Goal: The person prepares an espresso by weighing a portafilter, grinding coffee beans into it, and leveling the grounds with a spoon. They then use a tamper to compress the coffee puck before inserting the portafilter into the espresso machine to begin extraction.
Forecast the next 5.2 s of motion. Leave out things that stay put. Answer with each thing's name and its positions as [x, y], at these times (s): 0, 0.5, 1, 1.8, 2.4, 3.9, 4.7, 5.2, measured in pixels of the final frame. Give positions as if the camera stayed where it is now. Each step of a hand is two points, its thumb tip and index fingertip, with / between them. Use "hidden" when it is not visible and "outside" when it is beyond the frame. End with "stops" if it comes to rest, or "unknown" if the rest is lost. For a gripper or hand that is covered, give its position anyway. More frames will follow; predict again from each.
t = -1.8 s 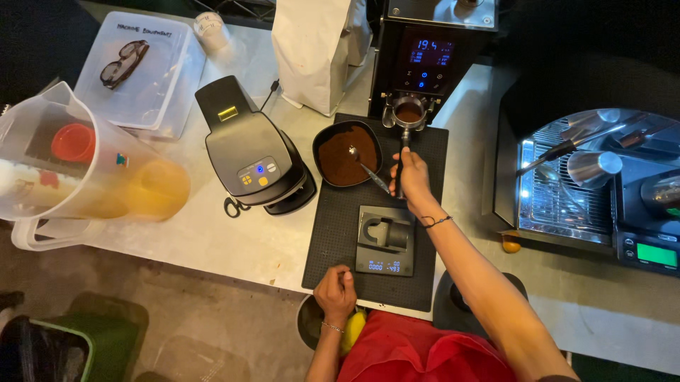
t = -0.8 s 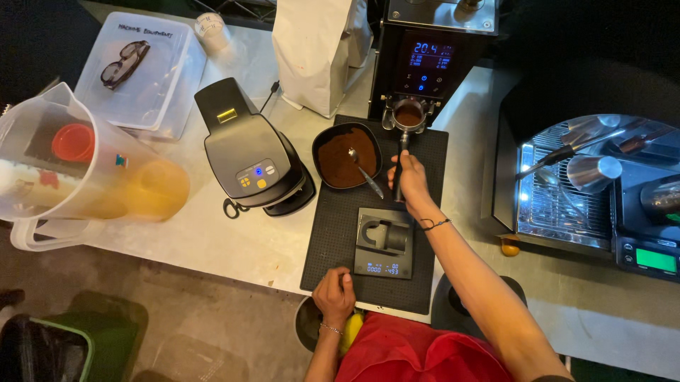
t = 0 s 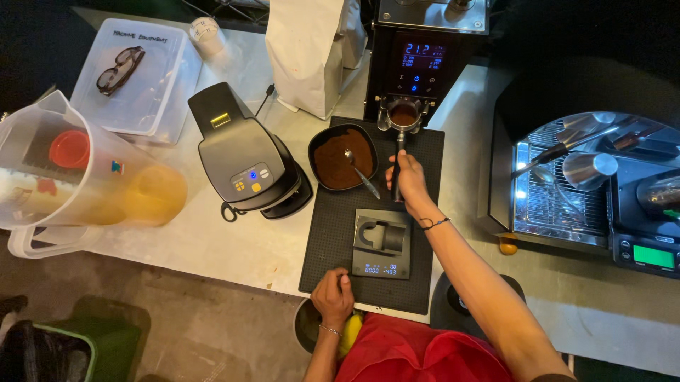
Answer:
portafilter with black handle: [401, 139] [399, 139] [401, 139] [401, 137] [404, 144] [401, 241] stops
metal dosing ring: [403, 115] [402, 115] [404, 116] [405, 113] [404, 120] [380, 234] stops
right hand: [402, 151]/[390, 161] [400, 152]/[386, 162] [401, 153]/[389, 163] [401, 148]/[389, 158] [403, 154]/[398, 169] [414, 261]/[413, 247] [409, 218]/[418, 224] [388, 187]/[400, 187]

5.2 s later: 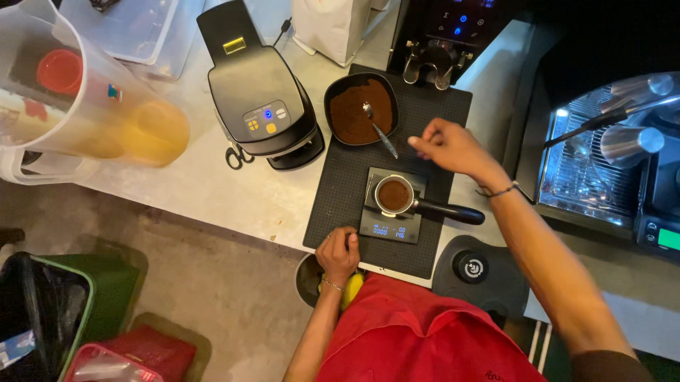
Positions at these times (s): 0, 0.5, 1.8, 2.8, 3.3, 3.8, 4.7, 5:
portafilter with black handle: [419, 204] [419, 204] [419, 204] [419, 204] [419, 204] [419, 204] [417, 198] [470, 232]
metal spoon: [378, 129] [388, 107] [435, 131] [455, 173] [448, 183] [423, 115] [392, 119] [392, 119]
metal dosing ring: [394, 194] [394, 194] [394, 194] [394, 194] [394, 194] [394, 194] [394, 188] [457, 208]
left hand: [353, 235]/[353, 235] [354, 236]/[355, 235] [350, 234]/[352, 233] [352, 234]/[353, 233] [351, 233]/[352, 234] [353, 234]/[354, 235] [345, 230]/[353, 234] [353, 242]/[362, 254]
right hand: [410, 143]/[422, 145] [395, 115]/[397, 109] [462, 114]/[456, 116] [484, 160]/[478, 160] [475, 183]/[467, 175] [450, 107]/[446, 105] [431, 218]/[450, 218] [470, 253]/[471, 255]

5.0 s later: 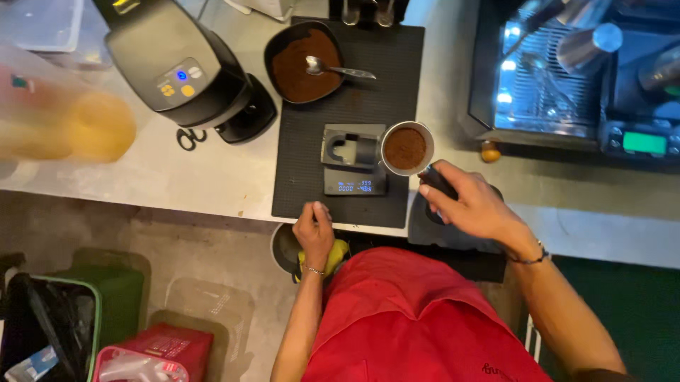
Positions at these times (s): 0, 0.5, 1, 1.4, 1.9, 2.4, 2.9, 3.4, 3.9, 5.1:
portafilter with black handle: [423, 170] [447, 268] [436, 267] [433, 269] [431, 268] stops
orange-handled needle stirring tool: [490, 152] [490, 152] [490, 152] [490, 152] [534, 237] [464, 253] [453, 251] [448, 253] [443, 257] [471, 249]
metal dosing ring: [407, 147] [444, 245] [437, 246] stops
left hand: [314, 203]/[326, 214] [395, 283]/[400, 293] [445, 310]/[434, 282] [452, 274]/[444, 292] [448, 273]/[438, 291] [443, 276]/[437, 291] stops
right hand: [424, 190]/[426, 192] [450, 283]/[446, 284] [437, 275]/[436, 279] [497, 178]/[513, 171] [523, 245]/[530, 226] [461, 266]/[459, 259] [448, 267]/[453, 265] [444, 264]/[442, 259] [442, 269]/[440, 265] [468, 264]/[458, 254]

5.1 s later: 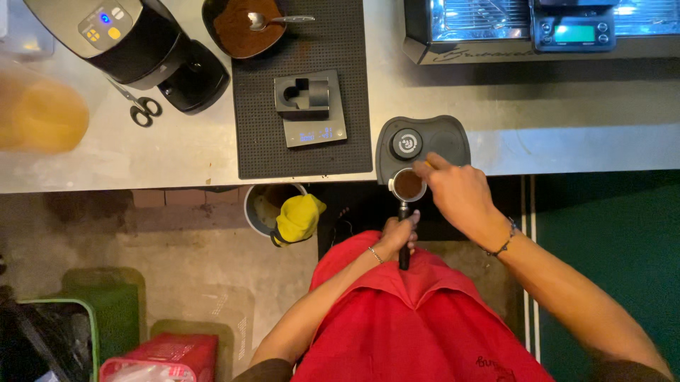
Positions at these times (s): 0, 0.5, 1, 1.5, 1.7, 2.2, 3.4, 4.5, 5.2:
portafilter with black handle: [405, 208] [404, 209] [405, 208] [405, 209] [405, 208] [407, 209] [414, 208] [416, 213] [434, 215]
orange-handled needle stirring tool: [430, 167] [420, 168] [439, 179] [455, 206] [458, 211] [384, 102] [365, 80] stops
metal dosing ring: [408, 185] [405, 184] [407, 183] [408, 185] [407, 185] [411, 185] [413, 185] [413, 194] [436, 194]
left hand: [418, 215]/[418, 229] [419, 214]/[417, 228] [418, 213]/[418, 227] [419, 212]/[417, 228] [418, 213]/[417, 228] [421, 214]/[420, 229] [379, 203]/[400, 215] [435, 216]/[406, 163] [452, 216]/[450, 175]
right hand: [428, 180]/[418, 174] [426, 182]/[419, 183] [441, 193]/[430, 182] [451, 216]/[456, 196] [453, 219]/[459, 202] [379, 112]/[385, 102] [412, 221]/[413, 227] [412, 233]/[416, 231] [424, 229]/[426, 236]

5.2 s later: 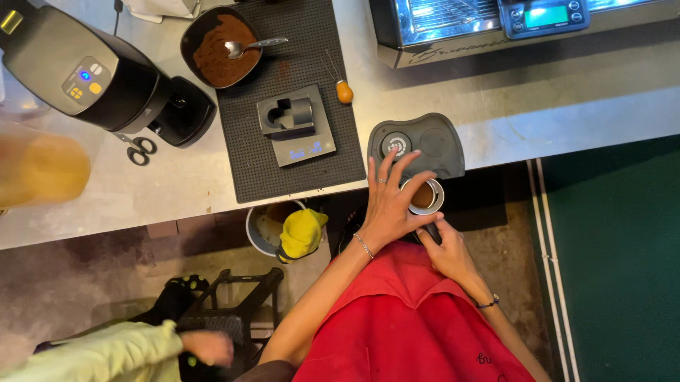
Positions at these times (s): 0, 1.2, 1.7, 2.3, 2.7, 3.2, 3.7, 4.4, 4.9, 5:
portafilter with black handle: [428, 214] [411, 210] [405, 211] [408, 214] [407, 215] [407, 215] [408, 216] [405, 210] [411, 212] [408, 218]
metal dosing ring: [424, 195] [434, 148] stops
round black coffee leveler with white logo: [396, 145] [396, 145] [396, 145] [399, 149] [406, 189] [404, 193] [406, 189] [389, 149] stops
left hand: [442, 215]/[433, 175] [384, 174]/[389, 182] [432, 238]/[429, 242] [429, 229]/[424, 243] [428, 230]/[423, 244] [428, 230]/[423, 244] [430, 230]/[424, 243] [436, 237]/[425, 243] [391, 233]/[371, 235] [416, 228]/[371, 190]
right hand: [420, 229]/[423, 236] [410, 220]/[412, 234] [401, 220]/[407, 228] [392, 170]/[389, 136] [420, 198]/[389, 196] [383, 178]/[416, 170] [390, 205]/[392, 163] [417, 165]/[427, 153] [408, 238]/[410, 248] [408, 248]/[414, 258]

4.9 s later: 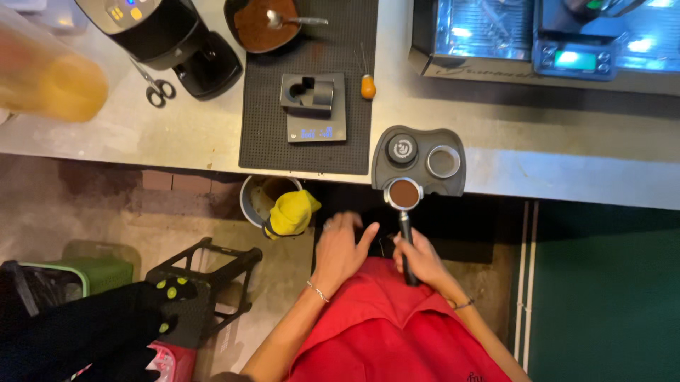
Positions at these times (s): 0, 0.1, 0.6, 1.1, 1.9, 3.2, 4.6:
portafilter with black handle: [404, 215] [399, 220] [332, 187] [218, 104] [187, 72] [362, 157] outside
left hand: [380, 227]/[360, 226] [404, 226]/[371, 180] [351, 208]/[346, 206] [269, 171]/[257, 159] [262, 163]/[253, 148] [416, 163]/[426, 142] [554, 116]/[555, 135]
right hand: [394, 239]/[394, 249] [392, 248]/[395, 259] [345, 230]/[355, 251] [223, 133]/[230, 142] [183, 86]/[193, 98] [386, 204]/[402, 218] outside

